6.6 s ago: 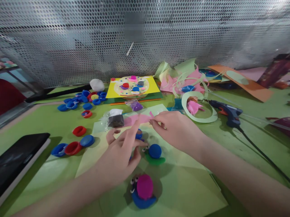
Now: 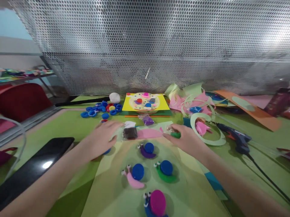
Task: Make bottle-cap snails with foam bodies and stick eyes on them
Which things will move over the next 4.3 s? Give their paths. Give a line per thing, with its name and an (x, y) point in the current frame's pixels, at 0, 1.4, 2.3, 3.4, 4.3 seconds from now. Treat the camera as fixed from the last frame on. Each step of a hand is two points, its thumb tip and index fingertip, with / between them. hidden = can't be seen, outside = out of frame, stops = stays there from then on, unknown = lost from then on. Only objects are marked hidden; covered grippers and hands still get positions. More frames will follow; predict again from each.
black clay in a clear plastic bag: (130, 133) (148, 154) (144, 146) (155, 148) (153, 149)
green clay in a clear plastic bag: (174, 134) (166, 126) stops
left hand: (116, 133)/(124, 126) (142, 149)/(134, 163) (141, 150)/(132, 159) (138, 145)/(135, 158) (140, 147)/(114, 113)
right hand: (165, 133)/(168, 135) (146, 167)/(146, 149) (167, 122)/(169, 116) (151, 163)/(149, 141) (146, 158)/(144, 140)

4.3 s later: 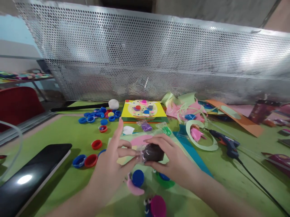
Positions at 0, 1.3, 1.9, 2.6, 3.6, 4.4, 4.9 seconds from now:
black clay in a clear plastic bag: (153, 153) (157, 145) (154, 151) (152, 154) (172, 143) (170, 145) (170, 145)
left hand: (141, 152)/(116, 119) (137, 144)/(124, 117) (139, 153)/(124, 115) (141, 154)/(138, 130) (136, 143)/(130, 121) (143, 156)/(138, 128) (143, 160)/(139, 128)
right hand: (147, 162)/(144, 144) (151, 153)/(151, 138) (148, 162)/(147, 142) (146, 165)/(145, 147) (166, 143)/(169, 141) (162, 145)/(162, 138) (162, 145)/(162, 138)

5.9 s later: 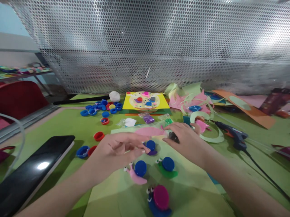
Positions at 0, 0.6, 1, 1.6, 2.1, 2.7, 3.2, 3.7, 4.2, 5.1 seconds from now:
black clay in a clear plastic bag: (173, 137) (174, 136) (160, 140) (157, 144) (154, 147) (152, 149) (160, 138) (173, 135) (172, 135) (170, 132)
left hand: (143, 151)/(148, 141) (143, 147)/(147, 141) (140, 143)/(140, 122) (135, 142)/(137, 146) (141, 149)/(135, 115) (137, 149)/(136, 116) (135, 138)/(132, 114) (137, 141)/(135, 115) (143, 151)/(144, 122) (149, 153)/(146, 127)
right hand: (165, 137)/(164, 132) (173, 140)/(171, 130) (163, 143)/(152, 127) (157, 148)/(149, 132) (156, 149)/(147, 136) (156, 150)/(146, 140) (161, 138)/(155, 126) (172, 139)/(173, 134) (170, 137)/(172, 133) (150, 167)/(151, 157)

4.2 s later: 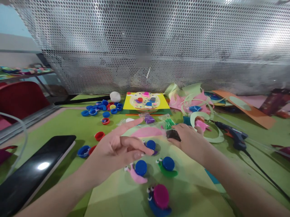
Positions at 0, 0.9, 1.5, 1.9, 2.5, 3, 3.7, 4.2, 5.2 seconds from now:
left hand: (144, 150)/(145, 122) (150, 153)/(147, 127) (150, 151)/(141, 125) (150, 150)/(138, 127) (149, 151)/(138, 124) (149, 153)/(136, 124) (148, 158)/(133, 118) (143, 144)/(131, 118) (148, 149)/(150, 139)
right hand: (170, 137)/(173, 133) (150, 165)/(152, 156) (152, 156)/(150, 157) (153, 155)/(151, 159) (156, 151)/(148, 156) (155, 153)/(149, 153) (156, 152)/(151, 154) (161, 146)/(155, 146) (157, 138)/(158, 142)

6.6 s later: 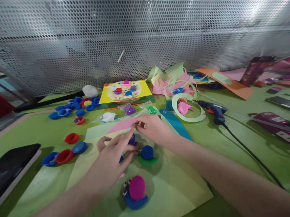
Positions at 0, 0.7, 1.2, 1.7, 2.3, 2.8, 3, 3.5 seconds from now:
left hand: (129, 151)/(135, 128) (126, 153)/(136, 130) (125, 153)/(133, 127) (126, 147)/(122, 123) (121, 140)/(117, 122) (123, 141)/(117, 117) (130, 142)/(128, 121) (134, 148)/(137, 122)
right hand: (137, 125)/(132, 128) (134, 126)/(133, 128) (134, 125)/(133, 127) (132, 129)/(131, 131) (128, 140)/(132, 149) (134, 123)/(136, 135) (140, 117)/(141, 127) (141, 119)/(145, 128)

